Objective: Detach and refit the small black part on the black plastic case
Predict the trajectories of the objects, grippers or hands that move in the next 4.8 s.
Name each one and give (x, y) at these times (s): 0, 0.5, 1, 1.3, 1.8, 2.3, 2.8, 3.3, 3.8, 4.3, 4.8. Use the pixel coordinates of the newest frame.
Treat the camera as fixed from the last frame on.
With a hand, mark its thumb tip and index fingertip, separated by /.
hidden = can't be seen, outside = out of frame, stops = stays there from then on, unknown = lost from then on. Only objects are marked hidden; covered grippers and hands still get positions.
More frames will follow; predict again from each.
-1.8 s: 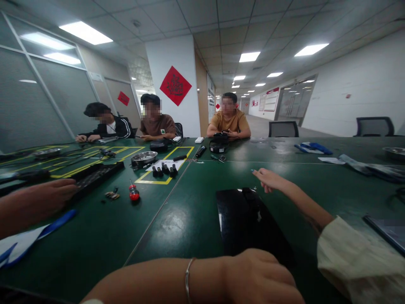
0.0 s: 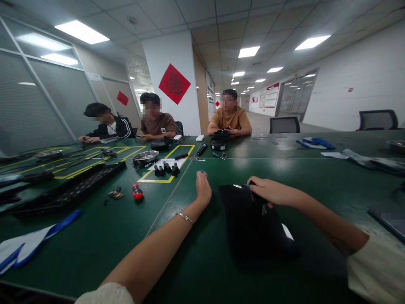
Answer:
black plastic case: (254, 219) (249, 190) (245, 192) stops
left hand: (202, 172)/(206, 177) (226, 181)/(226, 188) (233, 185)/(233, 190) (232, 187)/(232, 192) (234, 188)/(233, 194) (234, 188)/(234, 195) (235, 187)/(231, 200) (234, 189)/(230, 200) (233, 187)/(231, 200) (233, 188)/(232, 200) (235, 190)/(231, 200)
right hand: (250, 186)/(249, 190) (263, 181)/(259, 178) (255, 190)/(250, 187) (256, 189)/(251, 187) (256, 189)/(251, 187) (256, 189)/(251, 183) (256, 190)/(250, 184) stops

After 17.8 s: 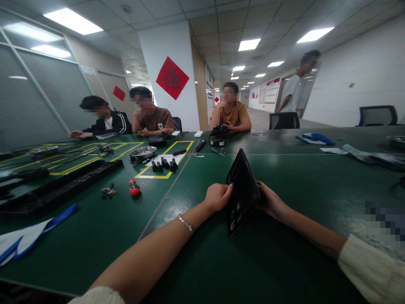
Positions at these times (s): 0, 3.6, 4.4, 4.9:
black plastic case: (242, 190) (226, 196) (230, 200) (234, 195)
left hand: (233, 185)/(228, 199) (208, 172)/(209, 175) (200, 171)/(199, 168) (204, 172)/(204, 170)
right hand: (254, 186)/(250, 184) (237, 179)/(240, 168) (207, 236)/(198, 212) (215, 217)/(208, 201)

